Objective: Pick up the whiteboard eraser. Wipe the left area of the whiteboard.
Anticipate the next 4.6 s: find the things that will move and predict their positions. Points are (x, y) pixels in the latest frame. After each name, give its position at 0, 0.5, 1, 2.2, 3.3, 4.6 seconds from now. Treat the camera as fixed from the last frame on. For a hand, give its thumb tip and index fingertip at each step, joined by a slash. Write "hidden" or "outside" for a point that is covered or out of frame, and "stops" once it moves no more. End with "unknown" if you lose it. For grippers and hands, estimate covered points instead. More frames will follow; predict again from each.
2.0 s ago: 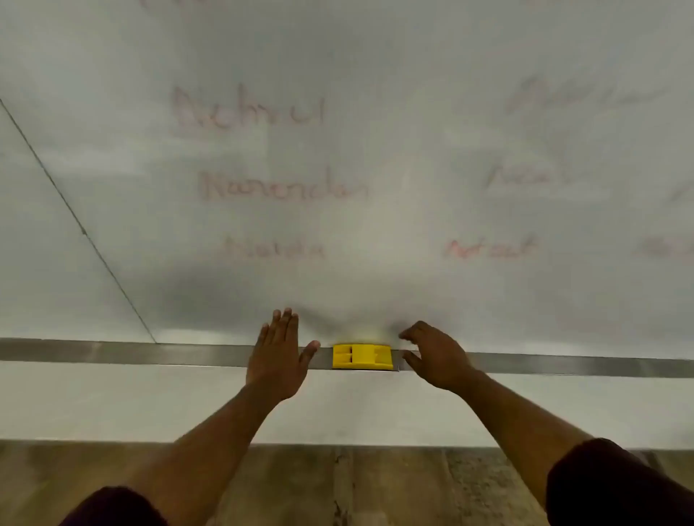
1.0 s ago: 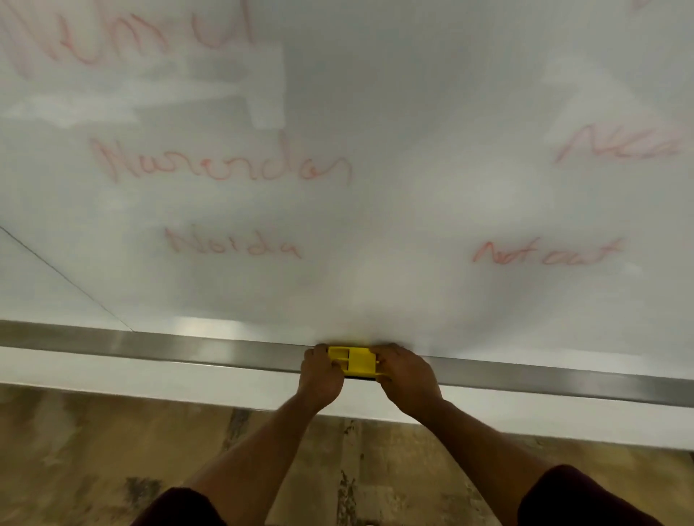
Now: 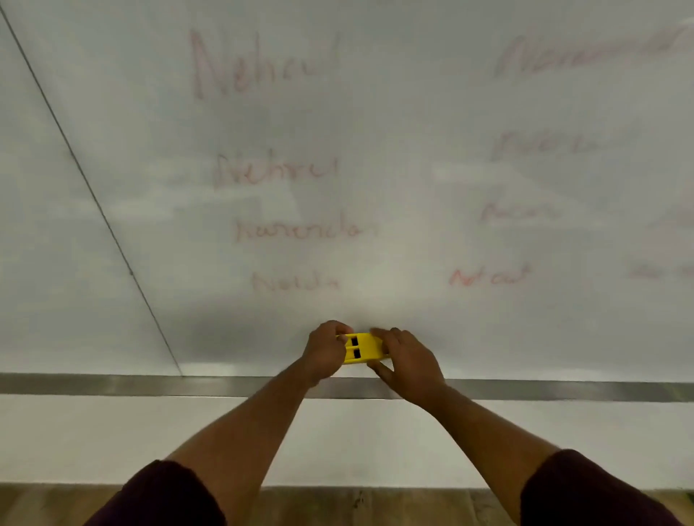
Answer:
yellow whiteboard eraser: (363, 347) (344, 296) (316, 163) outside outside outside
left hand: (340, 336)/(347, 332) (319, 277)/(314, 272) (285, 142)/(281, 138) outside outside outside
right hand: (369, 362)/(372, 331) (352, 320)/(362, 276) (329, 196)/(329, 127) outside outside outside

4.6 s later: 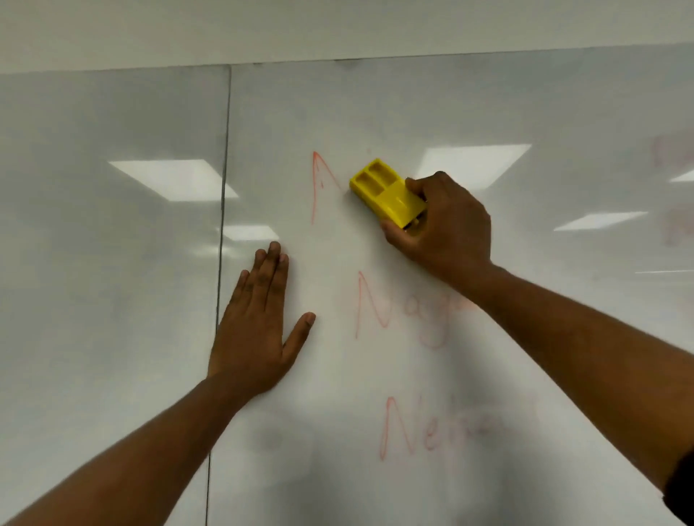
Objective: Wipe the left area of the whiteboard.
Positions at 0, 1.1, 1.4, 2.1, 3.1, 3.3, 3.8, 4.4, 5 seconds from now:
yellow whiteboard eraser: (389, 196) (377, 131) (330, 185) (296, 197) (389, 210) (352, 303) (386, 288) (416, 321) (490, 297)
left hand: (306, 311)/(278, 255) (294, 319)/(268, 263) (294, 319)/(268, 263) (294, 319)/(268, 263) (292, 351)/(264, 295) (287, 407)/(260, 350) (286, 411)/(261, 354) (303, 382)/(275, 327) (302, 383)/(273, 328)
right hand: (385, 223)/(412, 187) (370, 153)/(400, 127) (329, 209)/(348, 168) (298, 222)/(312, 177) (381, 237)/(409, 200) (362, 328)/(366, 278) (387, 312)/(407, 271) (415, 346)/(442, 309) (481, 329)/(518, 292)

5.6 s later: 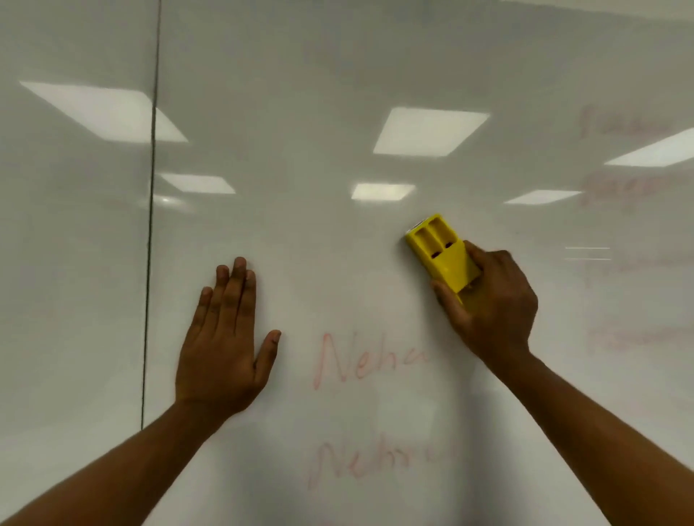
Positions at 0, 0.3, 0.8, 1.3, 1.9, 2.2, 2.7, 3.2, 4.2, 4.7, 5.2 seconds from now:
yellow whiteboard eraser: (445, 255) (500, 218) (516, 233) (480, 288) (494, 296) (469, 332) (475, 328) (432, 347) (425, 390) (422, 349) (388, 353)
left hand: (273, 325)/(243, 270) (272, 330)/(248, 274) (278, 336)/(248, 283) (275, 343)/(249, 285) (278, 346)/(263, 292) (277, 347)/(264, 293) (288, 362)/(263, 308) (298, 378)/(275, 319) stops
right hand: (440, 278)/(472, 246) (491, 243)/(526, 218) (505, 256)/(541, 237) (483, 311)/(509, 277) (485, 319)/(512, 293) (466, 351)/(483, 310) (467, 349)/(490, 315) (429, 364)/(447, 327) (424, 398)/(432, 352) (417, 361)/(435, 319) (386, 367)/(403, 322)

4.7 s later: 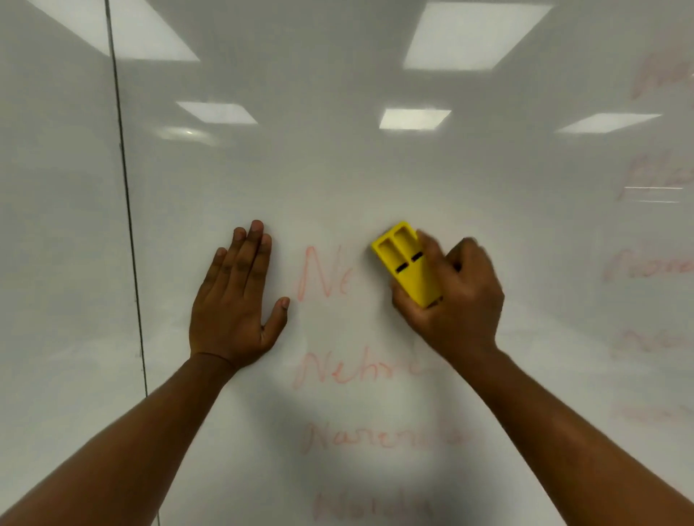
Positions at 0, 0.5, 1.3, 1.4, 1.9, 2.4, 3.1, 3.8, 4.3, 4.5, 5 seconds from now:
yellow whiteboard eraser: (409, 265) (372, 267) (357, 237) (330, 249) (322, 285) (306, 354) (311, 369) (390, 377) (416, 368) (444, 400) (478, 377)
left hand: (282, 288)/(257, 231) (280, 288)/(256, 232) (265, 299)/(240, 244) (264, 298)/(240, 243) (260, 301)/(240, 246) (245, 326)/(232, 274) (243, 329)/(229, 278) (242, 355)/(224, 304) (264, 362)/(255, 313) (273, 375)/(259, 327) (279, 383)/(266, 335)
right hand: (403, 277)/(426, 233) (369, 282)/(390, 236) (347, 254)/(375, 207) (322, 265)/(345, 217) (321, 298)/(335, 253) (310, 360)/(316, 319) (317, 384)/(319, 340) (385, 396)/(408, 352) (407, 385)/(433, 346) (438, 412)/(456, 371) (466, 394)/(497, 357)

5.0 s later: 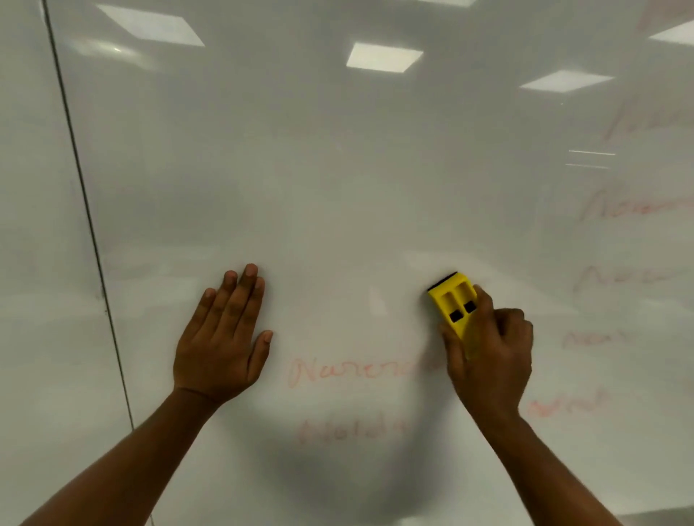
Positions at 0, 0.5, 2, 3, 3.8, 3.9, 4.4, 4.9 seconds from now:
yellow whiteboard eraser: (461, 311) (446, 343) (382, 379) (308, 373) (314, 424) (310, 445) (352, 467) (368, 473)
left hand: (265, 322)/(250, 274) (268, 355)/(254, 309) (269, 365)/(258, 322) (250, 375)/(238, 333) stops
right hand: (449, 327)/(480, 292) (434, 358)/(467, 330) (379, 391)/(397, 353) (312, 379)/(318, 342) (324, 428)/(317, 400) (318, 445)/(302, 423) (368, 475)/(343, 446) (384, 481)/(358, 453)

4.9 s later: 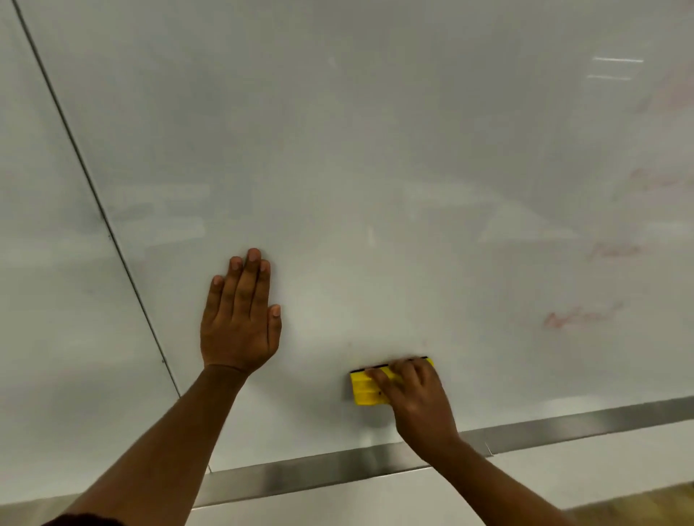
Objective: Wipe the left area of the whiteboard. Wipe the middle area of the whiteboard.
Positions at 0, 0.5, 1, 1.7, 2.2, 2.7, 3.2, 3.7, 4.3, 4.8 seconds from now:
yellow whiteboard eraser: (389, 382) (416, 362) (379, 354) (460, 323) (538, 324) (580, 319) (595, 321) (639, 296) outside (620, 259)
left hand: (269, 300)/(253, 258) (270, 299)/(253, 257) (271, 300)/(256, 258) (275, 304)/(251, 260) (417, 292)/(416, 236) (490, 271)/(494, 221) (485, 271)/(478, 226) (491, 275)/(489, 223) (537, 208)/(547, 150) (533, 210)/(542, 153)
right hand: (405, 388)/(380, 366) (429, 373)/(419, 342) (365, 369)/(397, 341) (434, 330)/(479, 316) (525, 327)/(560, 313) (565, 328)/(596, 308) (580, 332)/(609, 310) (632, 300)/(663, 279) (688, 247)/outside (608, 271)/(643, 239)

